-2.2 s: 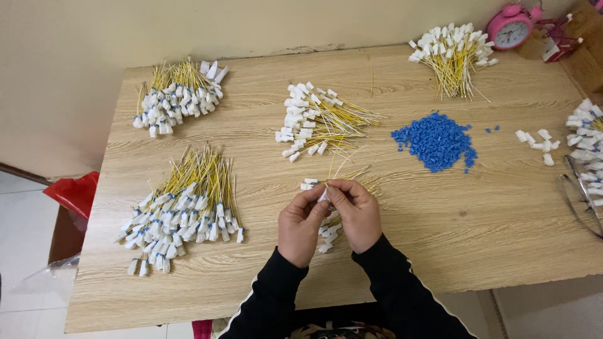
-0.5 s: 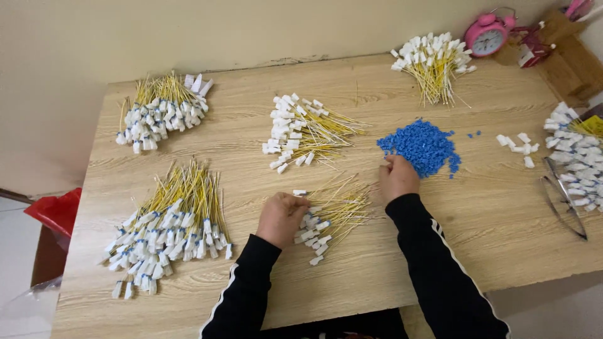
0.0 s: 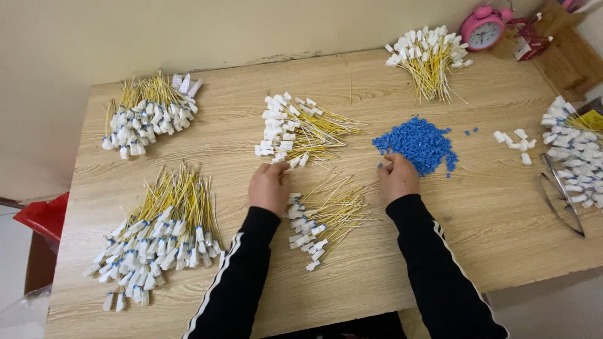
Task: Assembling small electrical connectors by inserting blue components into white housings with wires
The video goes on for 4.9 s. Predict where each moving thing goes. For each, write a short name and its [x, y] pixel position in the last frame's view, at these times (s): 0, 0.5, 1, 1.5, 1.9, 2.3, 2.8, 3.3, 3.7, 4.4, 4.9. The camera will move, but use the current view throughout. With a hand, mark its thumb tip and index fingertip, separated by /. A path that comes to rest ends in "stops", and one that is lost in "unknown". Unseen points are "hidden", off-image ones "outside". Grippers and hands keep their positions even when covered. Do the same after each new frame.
white connector with yellow wires: [308, 157] [308, 156] [307, 152] [313, 198] [319, 195] [321, 195] [322, 194] hidden hidden hidden hidden
white connector with yellow wires: hidden hidden hidden hidden hidden hidden hidden [304, 158] [306, 159] [297, 177] [310, 200]
left hand: [286, 176]/[287, 168] [310, 168]/[300, 159] [303, 157]/[301, 153] [289, 203]/[299, 201] [299, 212]/[306, 204] [295, 207]/[302, 200] [305, 199]/[309, 194] [290, 181]/[289, 177] [298, 170]/[290, 159] [291, 185]/[289, 175] [300, 210]/[299, 200]
right hand: [381, 169]/[386, 160] [378, 169]/[381, 170] [361, 180]/[364, 173] [316, 199]/[315, 192] [314, 202]/[312, 195] [313, 215]/[309, 197] [343, 194]/[343, 183] [379, 150]/[387, 149] [378, 159]/[384, 162] [373, 181]/[374, 173] [313, 204]/[312, 198]

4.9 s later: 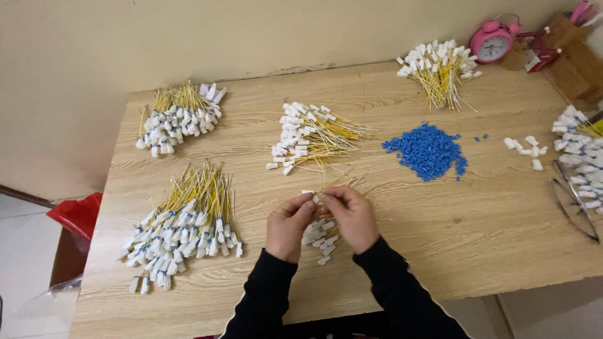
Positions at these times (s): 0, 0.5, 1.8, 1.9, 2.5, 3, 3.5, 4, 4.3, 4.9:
white connector with yellow wires: [301, 165] [301, 165] [301, 165] [301, 165] [302, 164] [295, 187] [314, 183] [335, 186] [342, 181] [335, 184]
left hand: [313, 203]/[312, 194] [316, 204]/[315, 197] [312, 203]/[315, 196] [309, 200]/[312, 193] [294, 173]/[290, 165] [288, 192]/[284, 180] [300, 195]/[297, 185] [315, 201]/[316, 191] [324, 206]/[318, 192] [330, 209]/[325, 196]
right hand: [325, 197]/[324, 192] [322, 199]/[318, 190] [394, 154]/[400, 154] [392, 153]/[399, 154] [394, 154]/[397, 155] [390, 164]/[393, 161] [373, 172]/[378, 172] [334, 193]/[333, 185] [335, 193]/[335, 185] [331, 195]/[330, 187]

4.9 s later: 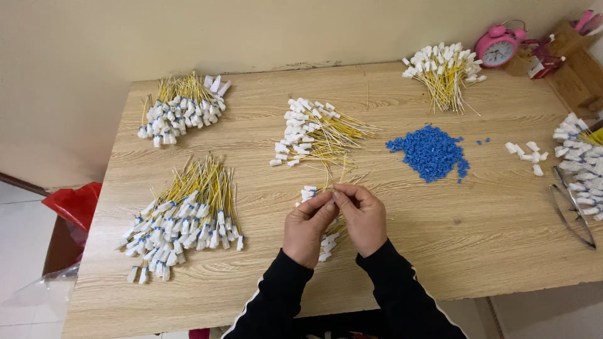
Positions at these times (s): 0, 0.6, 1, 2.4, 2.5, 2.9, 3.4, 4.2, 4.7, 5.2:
white connector with yellow wires: [304, 162] [304, 162] [304, 162] [303, 165] [302, 166] [301, 171] [316, 179] [338, 183] [344, 182] [326, 180]
small blue insert: hidden hidden hidden hidden hidden hidden [355, 179] [332, 190] [331, 191] hidden
left hand: [334, 206]/[329, 194] [328, 202]/[322, 190] [331, 202]/[324, 188] [295, 173]/[295, 166] [292, 175]/[293, 168] [292, 175]/[294, 165] [304, 181]/[306, 172] [328, 198]/[324, 192] [328, 196]/[326, 189] [309, 193]/[314, 188]
right hand: [336, 192]/[335, 185] [336, 200]/[330, 186] [338, 204]/[333, 189] [386, 167]/[390, 166] [385, 167]/[391, 167] [384, 167]/[391, 171] [355, 183]/[355, 175] [334, 194]/[332, 185] [333, 205]/[331, 187] [387, 152]/[387, 145]

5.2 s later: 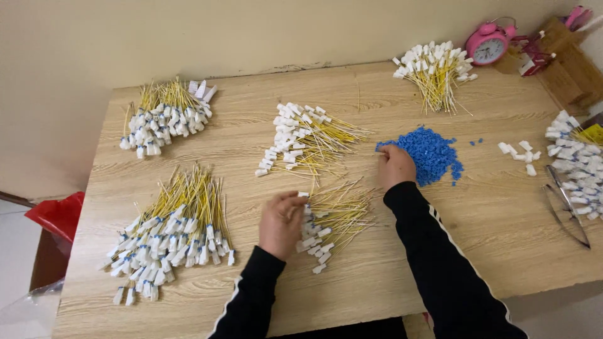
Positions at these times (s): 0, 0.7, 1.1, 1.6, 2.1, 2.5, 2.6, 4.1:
white connector with yellow wires: [278, 170] [280, 172] [277, 191] [272, 205] [285, 212] [321, 205] [321, 207] [331, 205]
small blue insert: hidden hidden hidden [366, 189] [343, 204] [318, 209] [318, 210] [321, 213]
left hand: [303, 206]/[307, 201] [267, 180]/[265, 169] [269, 196]/[268, 186] [260, 209]/[261, 199] [280, 218]/[276, 200] [317, 221]/[307, 205] stops
right hand: [382, 156]/[381, 149] [375, 157]/[378, 151] [371, 157]/[376, 158] [369, 193]/[368, 185] [343, 208]/[338, 197] [319, 213]/[317, 203] [320, 213]/[318, 202] [325, 226]/[322, 208]

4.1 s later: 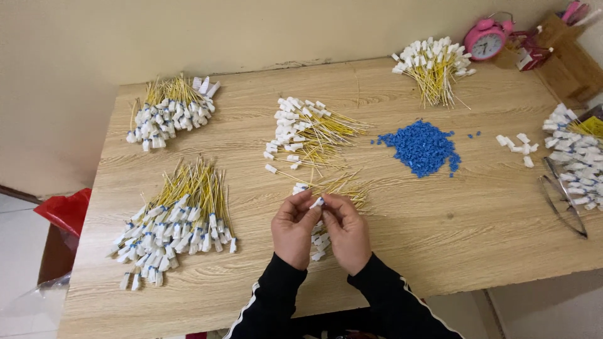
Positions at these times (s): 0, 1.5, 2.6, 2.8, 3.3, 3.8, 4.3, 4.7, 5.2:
white connector with yellow wires: [287, 175] [284, 178] [327, 185] [327, 188] [326, 184] [329, 187] [330, 191] [331, 195] [317, 185]
left hand: [320, 208]/[310, 192] [271, 183]/[270, 175] [308, 205]/[319, 200] [309, 206]/[318, 200] [305, 204]/[314, 198] [309, 208]/[316, 200] [313, 210]/[320, 200] [312, 207]/[320, 199] [305, 197]/[308, 193]
right hand: [325, 212]/[322, 195] [370, 163]/[375, 164] [327, 197]/[324, 189] [329, 199]/[325, 190] [324, 202]/[323, 192] [326, 202]/[329, 195] [325, 204]/[324, 198] [327, 214]/[323, 202] [378, 160]/[382, 156]

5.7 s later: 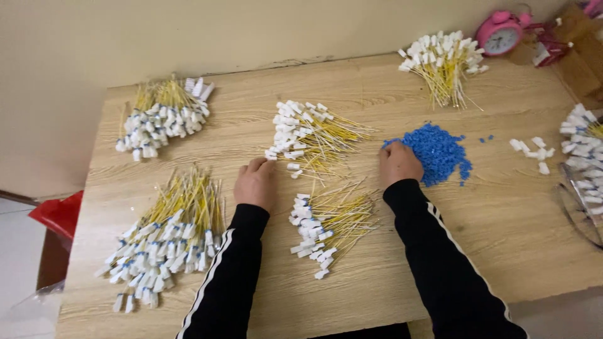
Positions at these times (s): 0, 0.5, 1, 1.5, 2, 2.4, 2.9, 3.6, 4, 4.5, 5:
white connector with yellow wires: [282, 169] [280, 185] [321, 197] [330, 205] [335, 209] [327, 210] hidden hidden hidden hidden hidden
left hand: [270, 177]/[272, 164] [269, 197]/[268, 189] [309, 210]/[309, 200] [322, 226]/[323, 214] [324, 225]/[325, 213] [315, 220]/[317, 214] [292, 195]/[292, 185] [298, 178]/[295, 168] [292, 173]/[289, 166] [292, 177]/[289, 171] [292, 189]/[290, 184]
right hand: [382, 151]/[385, 154] [380, 149]/[387, 149] [361, 188]/[364, 188] [326, 218]/[325, 210] [330, 235]/[326, 217] [364, 200]/[366, 189] [383, 153]/[383, 142] [363, 151]/[361, 146] [352, 151]/[353, 141] [359, 155]/[360, 150] [379, 166]/[381, 160]

